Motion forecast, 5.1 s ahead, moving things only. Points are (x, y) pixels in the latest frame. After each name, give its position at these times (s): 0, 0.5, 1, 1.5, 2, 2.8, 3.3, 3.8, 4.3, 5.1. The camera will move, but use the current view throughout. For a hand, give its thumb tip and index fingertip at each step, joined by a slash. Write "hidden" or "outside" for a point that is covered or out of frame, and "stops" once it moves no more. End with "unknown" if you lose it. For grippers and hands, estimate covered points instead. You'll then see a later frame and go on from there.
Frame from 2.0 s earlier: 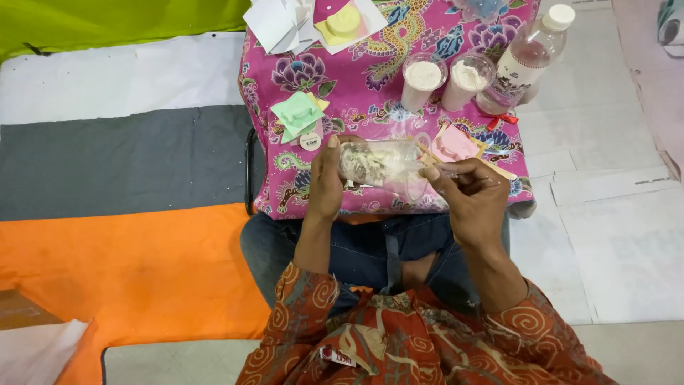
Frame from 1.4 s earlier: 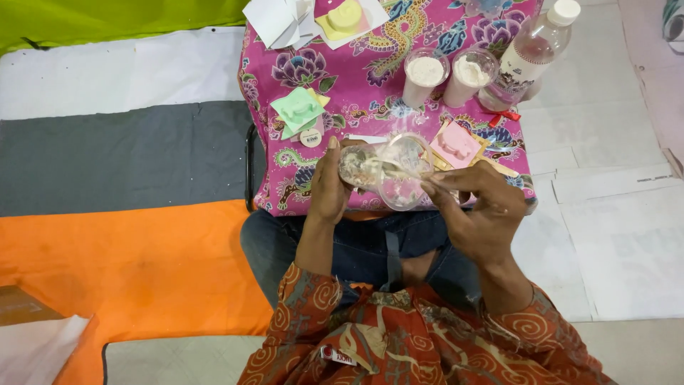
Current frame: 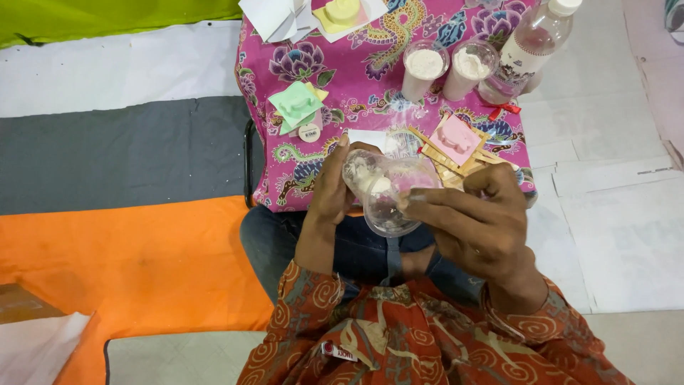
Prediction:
clear plastic mixing cup: (387, 187) (381, 190) (381, 190) (385, 188) (383, 187) (389, 187) (398, 179) (406, 185) (393, 185) (377, 177)
wooden stirring stick: (395, 196) (395, 189) (387, 203) (387, 193) (402, 188) (392, 198) (414, 193) (411, 184) (396, 183) (391, 181)
lump of white dough: (379, 186) (379, 180) (375, 192) (369, 181) (390, 180) (375, 189) (389, 187) (391, 178) (376, 176) (381, 174)
left hand: (338, 142)/(378, 156) (335, 142)/(373, 157) (334, 142)/(371, 158) (337, 140)/(375, 156) (336, 139)/(375, 155) (340, 140)/(379, 157) (343, 139)/(384, 149) (356, 140)/(394, 135) (340, 141)/(386, 142) (333, 148)/(368, 147)
right hand: (430, 198)/(401, 204) (420, 201)/(410, 202) (429, 221)/(403, 212) (412, 211)/(402, 206) (424, 197)/(417, 199) (428, 218)/(408, 209) (437, 208)/(440, 205) (435, 185)/(431, 193) (419, 192)/(415, 194) (399, 184)/(395, 181)

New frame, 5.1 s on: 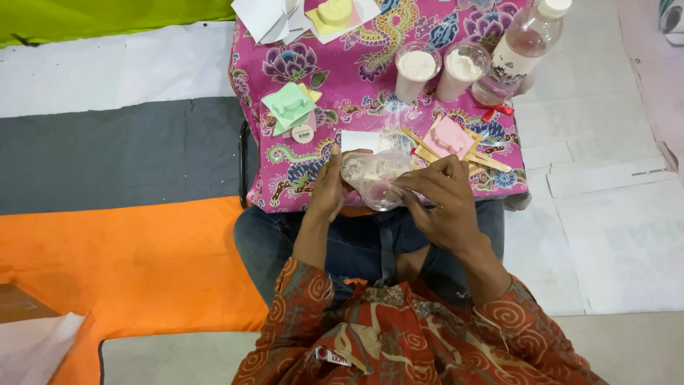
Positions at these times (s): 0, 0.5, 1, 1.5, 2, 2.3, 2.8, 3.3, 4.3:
clear plastic mixing cup: (376, 178) (367, 184) (364, 179) (363, 176) (363, 175) (365, 176) (364, 176) (363, 177) (331, 146)
wooden stirring stick: (389, 182) (372, 184) (364, 173) (362, 174) (364, 173) (361, 181) (361, 180) (359, 181) hidden
lump of white dough: (379, 174) (362, 182) (359, 178) (357, 174) (359, 175) (357, 175) (356, 174) (355, 175) hidden
left hand: (332, 149)/(366, 148) (339, 138)/(365, 162) (342, 133)/(362, 160) (339, 136)/(359, 160) (339, 132)/(359, 159) (337, 132)/(362, 159) (339, 134)/(359, 160) (337, 128)/(361, 159) (315, 148)/(337, 145)
right hand: (397, 185)/(393, 182) (378, 190)/(375, 188) (372, 176)/(366, 172) (374, 174)/(366, 171) (375, 174)/(367, 168) (366, 186)/(363, 183) (368, 184)/(364, 180) (367, 186)/(362, 183) (374, 163)/(382, 128)

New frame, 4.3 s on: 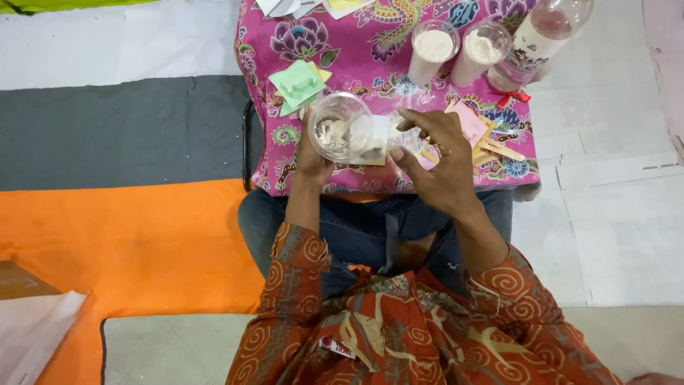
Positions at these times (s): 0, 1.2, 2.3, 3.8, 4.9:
clear plastic mixing cup: (338, 128) (317, 137) (319, 140) (454, 100) (445, 97)
left hand: (321, 129)/(343, 127) (310, 132)/(339, 130) (302, 124)/(336, 123) (342, 135)/(350, 128) (349, 142)/(349, 129)
right hand: (388, 146)/(399, 109) (371, 157)/(366, 117) (370, 157)/(373, 115) (426, 113)/(485, 65) (378, 160)/(391, 127)

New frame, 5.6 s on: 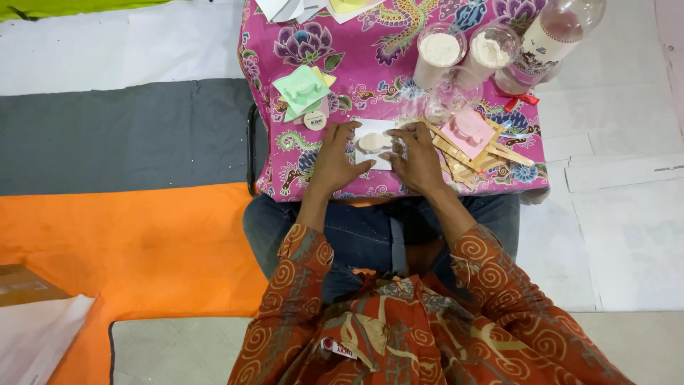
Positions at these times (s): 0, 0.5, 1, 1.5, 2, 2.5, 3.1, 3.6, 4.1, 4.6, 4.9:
left hand: (372, 165)/(359, 125) (371, 163)/(364, 131) (371, 161)/(366, 133) (374, 159)/(370, 133) (373, 158)/(373, 133) (375, 150)/(372, 130) (373, 150)/(371, 129) (368, 155)/(365, 140) (368, 158)/(361, 139) (383, 148)/(367, 124) (381, 143)/(369, 123)

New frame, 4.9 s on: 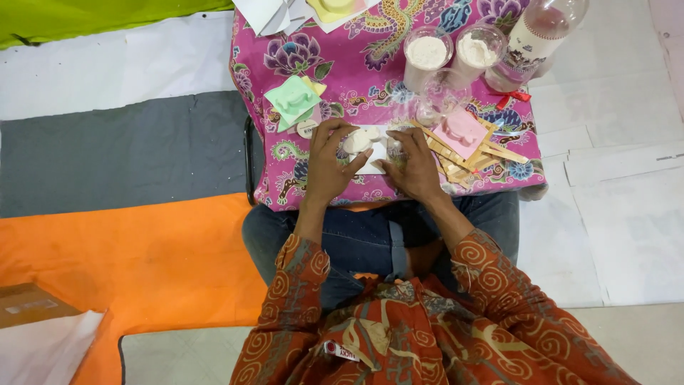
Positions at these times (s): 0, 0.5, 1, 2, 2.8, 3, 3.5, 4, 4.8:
left hand: (371, 149)/(358, 129) (371, 155)/(361, 133) (371, 155)/(362, 134) (375, 159)/(359, 128) (357, 153)/(336, 115) stops

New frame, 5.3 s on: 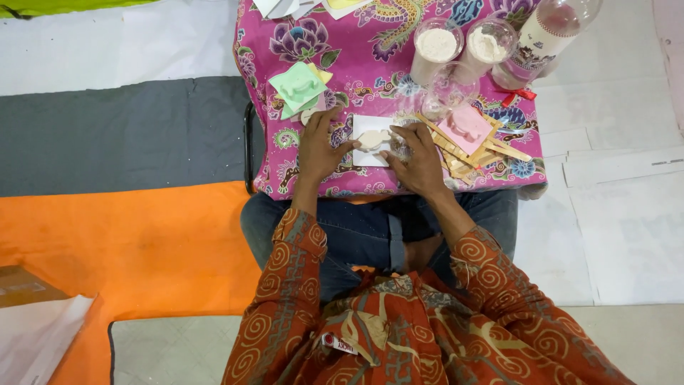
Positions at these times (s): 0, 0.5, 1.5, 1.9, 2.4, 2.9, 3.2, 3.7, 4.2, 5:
left hand: (361, 144)/(341, 108) (356, 143)/(341, 108) (360, 147)/(342, 111) (360, 146)/(345, 116) (361, 145)/(345, 116) (327, 125)/(297, 119) (326, 126)/(300, 119) (321, 129)/(303, 117) (315, 132)/(313, 110) (304, 121)/(301, 113)

